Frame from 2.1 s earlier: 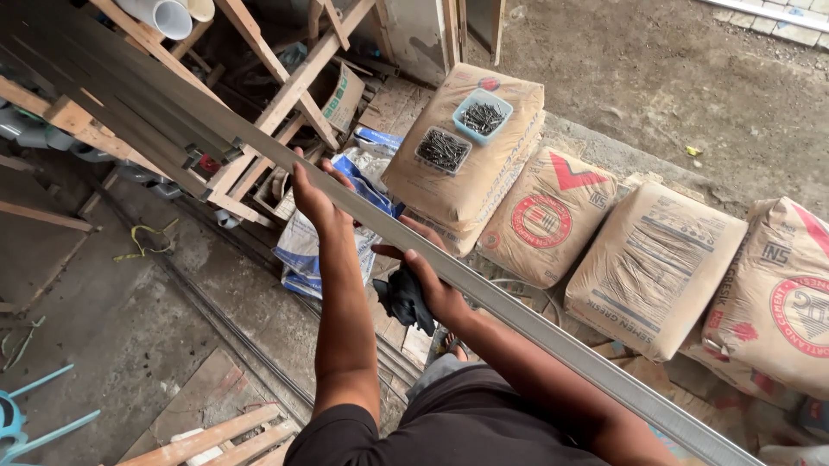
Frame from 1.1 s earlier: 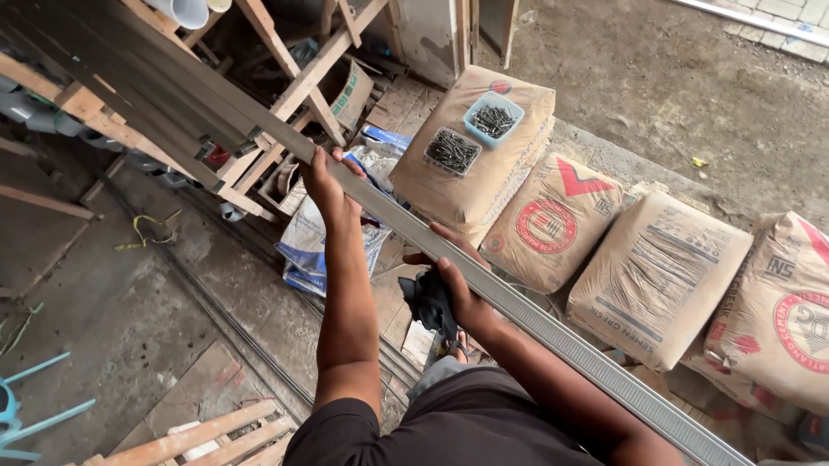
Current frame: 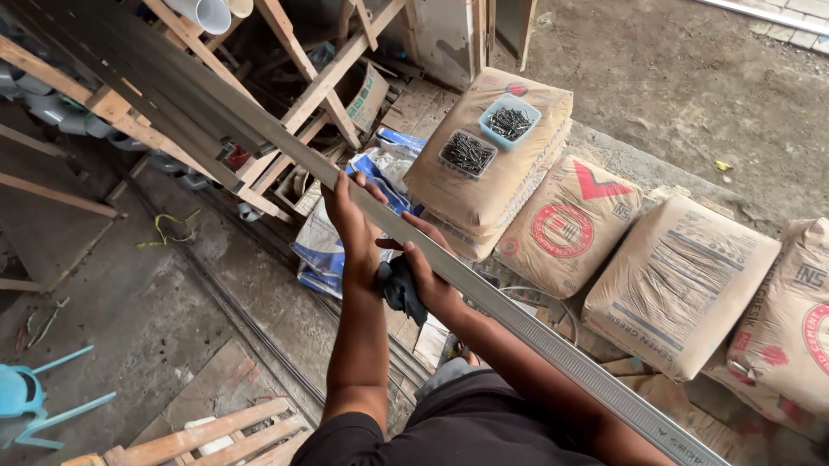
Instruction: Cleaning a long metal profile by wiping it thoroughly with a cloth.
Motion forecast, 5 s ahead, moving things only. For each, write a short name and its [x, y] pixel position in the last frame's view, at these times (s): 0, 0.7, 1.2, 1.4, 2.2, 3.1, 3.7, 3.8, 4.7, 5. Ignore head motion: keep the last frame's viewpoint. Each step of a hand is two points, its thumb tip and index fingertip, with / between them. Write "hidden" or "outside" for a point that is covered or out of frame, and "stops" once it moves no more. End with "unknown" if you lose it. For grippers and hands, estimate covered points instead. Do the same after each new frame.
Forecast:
long grey metal profile: [389, 223] [398, 230] [388, 229] [390, 231] [405, 231] [394, 226] [394, 225] [399, 227] [394, 226] [393, 223]
dark grey cloth: [402, 287] [410, 297] [407, 298] [415, 305] [397, 282] [397, 286] [411, 292] [405, 284] [422, 299] [411, 295]
left hand: [341, 169]/[336, 162] [324, 166]/[307, 163] [352, 184]/[335, 181] [332, 176]/[312, 173] [361, 186]/[353, 176] [360, 180]/[344, 169] [354, 175]/[346, 166] [355, 177]/[351, 169] [333, 167]/[345, 161] [323, 162]/[334, 152]
right hand: [405, 242]/[399, 211] [417, 254]/[414, 216] [405, 259]/[402, 226] [429, 266]/[420, 229] [406, 233]/[400, 207] [407, 243]/[401, 214] [414, 252]/[406, 219] [407, 245]/[403, 213] [431, 260]/[426, 227] [420, 254]/[420, 219]

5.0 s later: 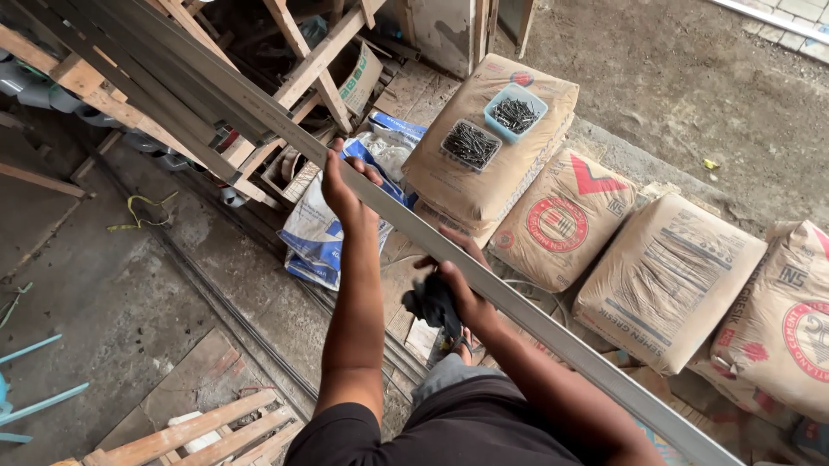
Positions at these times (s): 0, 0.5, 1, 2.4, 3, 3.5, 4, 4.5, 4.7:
long grey metal profile: [408, 224] [410, 229] [416, 231] [413, 227] [400, 221] [400, 211] [391, 200] [353, 177] [354, 174]
dark grey cloth: [433, 304] [430, 301] [432, 294] [431, 287] [433, 295] [430, 284] [446, 291] [467, 312] [463, 315]
left hand: [329, 153]/[340, 142] [323, 155]/[336, 145] [323, 152]/[339, 149] [326, 149]/[339, 150] [335, 164]/[350, 161] [361, 164]/[375, 164] [377, 172]/[389, 177] [368, 175]/[381, 185] [393, 187]/[407, 197]
right hand: [443, 261]/[441, 222] [441, 259]/[438, 223] [439, 251]/[435, 216] [434, 248]/[430, 214] [431, 265]/[435, 228] [423, 252]/[428, 211] [447, 266]/[457, 223] [467, 287]/[476, 246] [455, 278]/[466, 242]

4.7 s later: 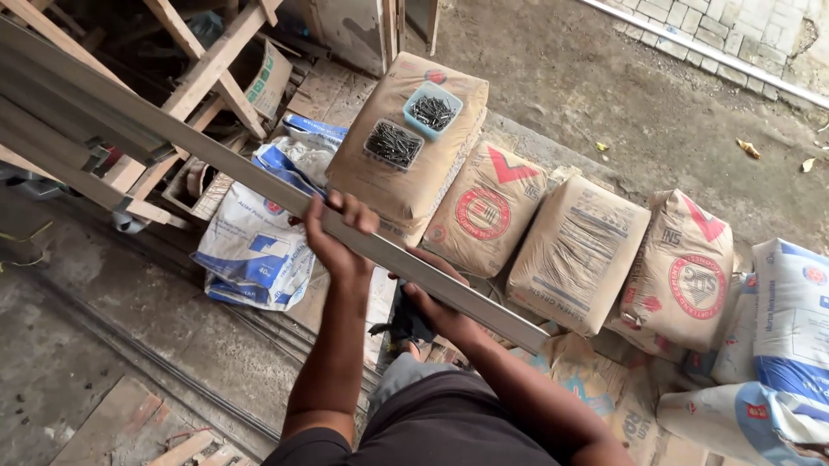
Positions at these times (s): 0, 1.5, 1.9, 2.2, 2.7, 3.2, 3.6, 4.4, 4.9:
long grey metal profile: [272, 188] [236, 179] [208, 170] [163, 145] [116, 103] [93, 83] [90, 79] [72, 63] hidden
dark grey cloth: [408, 321] [431, 305] [378, 269] [310, 225] [246, 181] [221, 171] [224, 170] [298, 174] [465, 169]
left hand: [318, 198]/[334, 207] [292, 192]/[310, 209] [256, 222]/[311, 188] [239, 189]/[278, 158] [191, 166]/[234, 155] [165, 164]/[219, 141] [168, 162]/[219, 142] [287, 174]/[308, 170] [437, 160]/[444, 167]
right hand: [396, 285]/[401, 247] [414, 303]/[423, 263] [357, 267]/[365, 235] [282, 225]/[287, 194] [216, 173]/[225, 142] [181, 150]/[186, 120] [180, 150]/[187, 120] [275, 167]/[271, 126] [478, 195]/[496, 162]

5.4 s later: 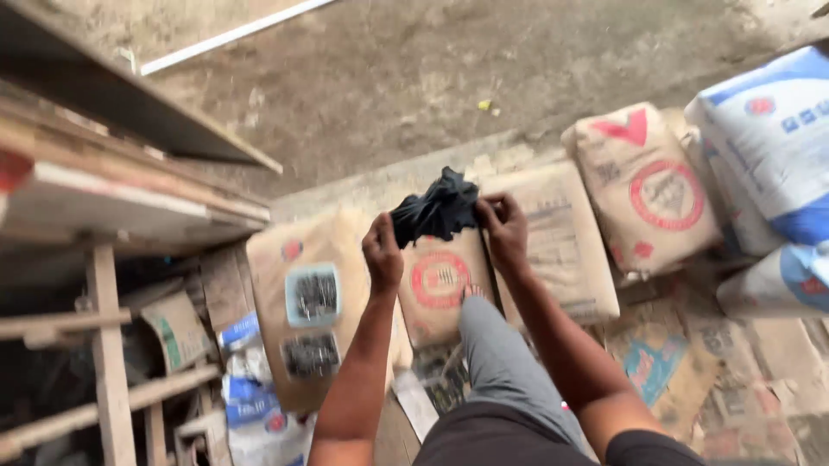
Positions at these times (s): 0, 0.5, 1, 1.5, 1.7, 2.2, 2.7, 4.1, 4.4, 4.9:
dark grey cloth: [437, 210] [406, 36] outside outside outside outside outside outside outside outside
left hand: [382, 216]/[400, 223] [367, 74]/[359, 61] outside outside outside outside outside outside outside outside
right hand: [480, 202]/[482, 201] [446, 43]/[441, 44] outside outside outside outside outside outside outside outside

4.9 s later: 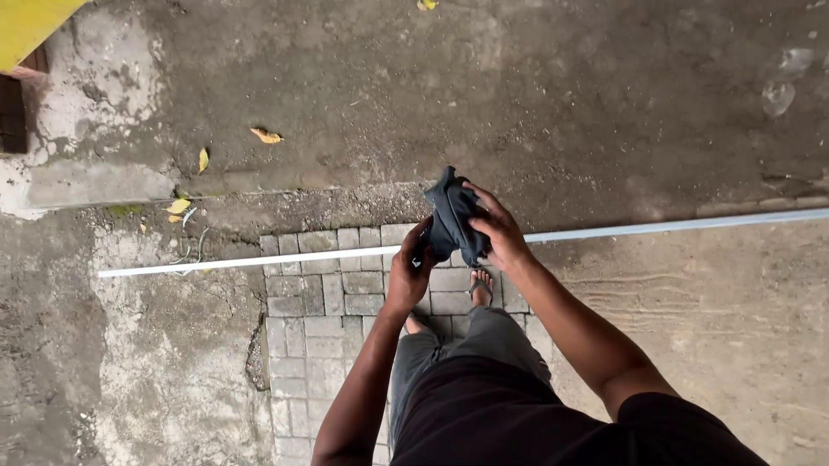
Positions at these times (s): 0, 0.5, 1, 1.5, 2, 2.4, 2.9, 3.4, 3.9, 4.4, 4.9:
long silver metal profile: [499, 241] [499, 241] [499, 241] [499, 241] [499, 241] [499, 241] [499, 241] [413, 267] [407, 265] [401, 292] [392, 326]
dark grey cloth: [453, 217] [425, 243] [396, 224] [414, 231] [419, 235] [427, 244] [427, 246] [447, 246] [449, 248] [447, 249] [417, 304]
left hand: [431, 251]/[430, 218] [442, 249]/[416, 221] [399, 234]/[393, 230] [419, 239]/[414, 240] [422, 242]/[416, 239] [427, 253]/[428, 246] [416, 253]/[418, 242] [407, 252]/[405, 239] [400, 245]/[401, 244] [402, 252]/[400, 243] [392, 283]/[390, 272]
right hand: [470, 222]/[468, 183] [435, 248]/[434, 215] [435, 289]/[433, 280] [441, 362]/[447, 350] [435, 291]/[439, 283] [428, 253]/[429, 234] [438, 252]/[434, 240] [452, 248]/[451, 239] [457, 252]/[455, 243] [450, 253]/[451, 245] [415, 310]/[403, 294]

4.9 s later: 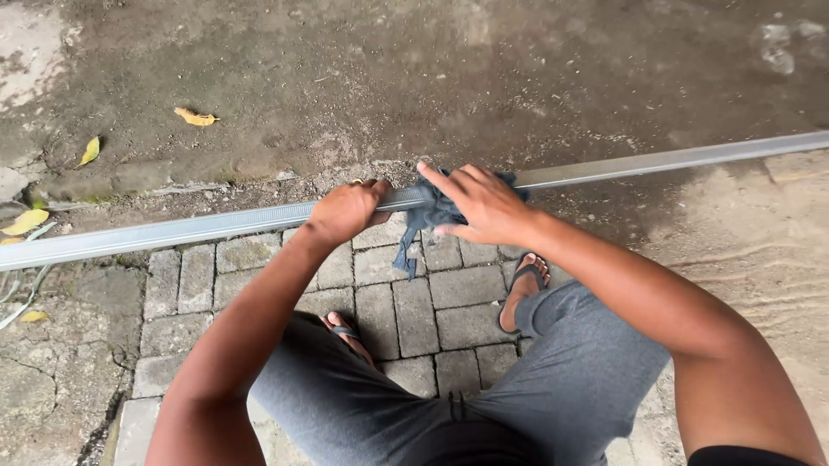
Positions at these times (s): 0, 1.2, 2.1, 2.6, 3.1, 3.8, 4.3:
long silver metal profile: [408, 198] [419, 210] [421, 200] [417, 222] [420, 223] [413, 211] [412, 214]
dark grey cloth: [447, 201] [454, 197] [399, 191] [453, 209] [430, 209] [385, 200] [390, 208]
left hand: [383, 223]/[378, 203] [437, 197]/[439, 190] [370, 193]/[382, 181] [445, 211]/[449, 201] [404, 215]/[425, 200] [372, 202]/[380, 190] [387, 224]/[379, 195]
right hand: [440, 226]/[421, 167] [483, 204]/[459, 161] [597, 174]/[582, 118] [505, 206]/[483, 199] [529, 192]/[517, 196] [615, 170]/[590, 154] [601, 178]/[592, 167]

